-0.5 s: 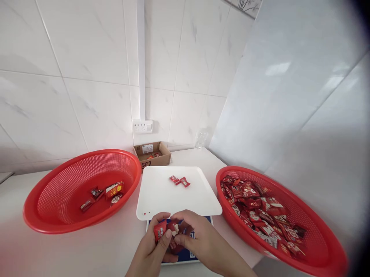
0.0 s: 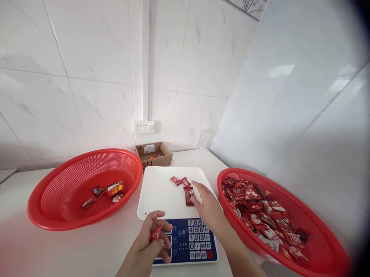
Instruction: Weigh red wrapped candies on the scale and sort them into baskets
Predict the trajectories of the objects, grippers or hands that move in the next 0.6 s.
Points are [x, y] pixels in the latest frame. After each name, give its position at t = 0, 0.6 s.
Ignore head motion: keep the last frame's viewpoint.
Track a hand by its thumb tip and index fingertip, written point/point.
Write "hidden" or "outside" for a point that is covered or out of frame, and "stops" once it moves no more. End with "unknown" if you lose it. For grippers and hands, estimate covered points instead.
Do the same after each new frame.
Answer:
handful of red wrapped candies: [156, 235] [173, 247]
left hand: [166, 235]/[163, 214] [183, 251]/[164, 213]
right hand: [193, 197]/[189, 182] [177, 237]/[172, 245]

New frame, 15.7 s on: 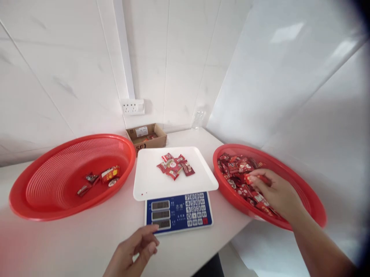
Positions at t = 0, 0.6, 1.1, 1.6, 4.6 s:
small orange-red candy: [249, 178] [219, 183] [182, 181] [182, 181] hidden
right hand: [251, 176]/[250, 176] [219, 185]/[217, 178] [206, 178]/[201, 173] [232, 192]/[231, 186] [196, 182]/[192, 178]

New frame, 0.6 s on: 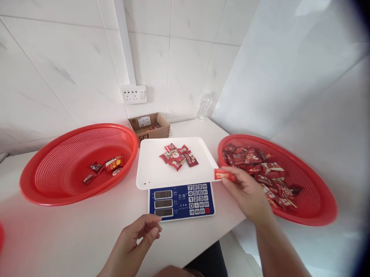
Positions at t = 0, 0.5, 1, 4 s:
small orange-red candy: [223, 175] [184, 171] [184, 171] hidden
right hand: [224, 176]/[221, 169] [210, 169]/[205, 164] [236, 184]/[235, 177] [199, 173]/[195, 169]

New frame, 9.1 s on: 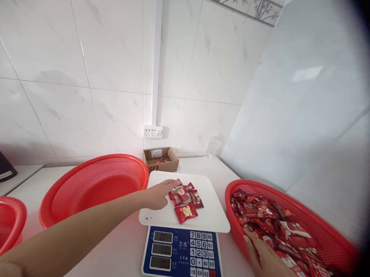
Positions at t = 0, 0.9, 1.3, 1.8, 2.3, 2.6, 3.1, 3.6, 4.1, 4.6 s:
large red and yellow candy packet: [186, 212] [186, 212] [186, 212] [186, 212] [186, 212] [186, 212] [180, 202] [172, 189] [161, 172] [103, 202]
small red wrapped candy: [177, 183] [171, 188] [141, 173] [118, 180] [102, 190] stops
small square red candy: hidden [177, 199] [177, 199] [177, 199] [177, 199] [177, 199] [177, 199] [177, 199] [177, 199] [163, 193]
left hand: [163, 201]/[179, 182] [174, 191]/[174, 187] [142, 177]/[143, 177] [121, 185]/[119, 181] [138, 177]/[135, 174] [181, 197]/[179, 183] [190, 206]/[195, 185] [170, 197]/[183, 187] [155, 167]/[159, 166] [157, 193]/[164, 189]

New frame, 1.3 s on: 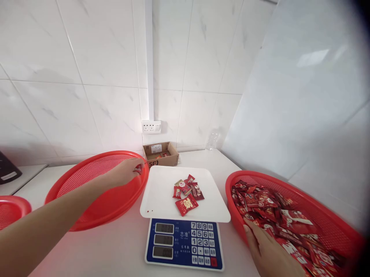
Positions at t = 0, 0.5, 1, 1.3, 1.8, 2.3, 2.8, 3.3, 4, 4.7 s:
large red and yellow candy packet: [187, 205] [187, 205] [187, 205] [187, 205] [180, 195] [170, 183] [157, 165] [95, 197] stops
small red wrapped candy: [139, 168] [116, 176] [101, 187] stops
small square red candy: [177, 192] [177, 192] [177, 192] [177, 192] [177, 192] [177, 192] [177, 192] [163, 187] hidden hidden
left hand: [141, 172]/[142, 173] [121, 181]/[118, 178] [137, 172]/[134, 170] [180, 190]/[179, 176] [190, 198]/[195, 178] [170, 190]/[183, 180] [153, 162]/[157, 160] [156, 187]/[163, 183] [206, 195]/[201, 179] [184, 172]/[184, 169]

